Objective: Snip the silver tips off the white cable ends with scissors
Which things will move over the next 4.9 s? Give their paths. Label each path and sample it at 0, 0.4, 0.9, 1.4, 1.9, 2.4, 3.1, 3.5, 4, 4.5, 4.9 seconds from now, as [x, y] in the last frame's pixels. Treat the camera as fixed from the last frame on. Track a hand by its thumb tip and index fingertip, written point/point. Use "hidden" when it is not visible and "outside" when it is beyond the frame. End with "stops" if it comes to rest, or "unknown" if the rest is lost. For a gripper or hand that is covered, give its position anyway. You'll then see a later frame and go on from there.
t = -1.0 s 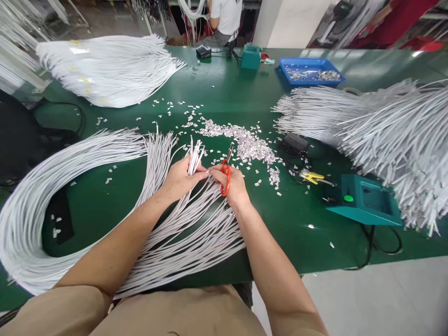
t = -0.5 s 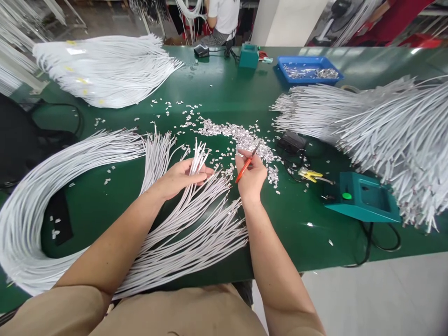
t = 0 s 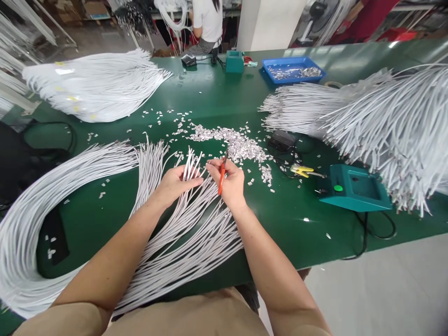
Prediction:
red-handled scissors: [223, 169] [222, 168] [221, 174] [213, 176] [212, 176] [221, 171] [227, 168] [216, 171] [213, 172] [225, 170] [231, 167]
left hand: [203, 180]/[197, 176] [205, 176]/[196, 175] [204, 168]/[205, 163] [207, 168]/[205, 168] [205, 169]/[204, 170] [204, 169]/[202, 168] [209, 172]/[210, 166] [203, 169]/[207, 157] [204, 170]/[204, 158] [208, 174]/[207, 158] [202, 172]/[203, 170]
right hand: [210, 165]/[208, 164] [206, 166]/[206, 170] [211, 169]/[211, 173] [212, 175]/[215, 181] [211, 174]/[214, 179] [211, 169]/[210, 174] [215, 162]/[215, 168] [212, 169]/[216, 175] [216, 169]/[219, 174] [211, 162]/[207, 168] [221, 159]/[218, 159]

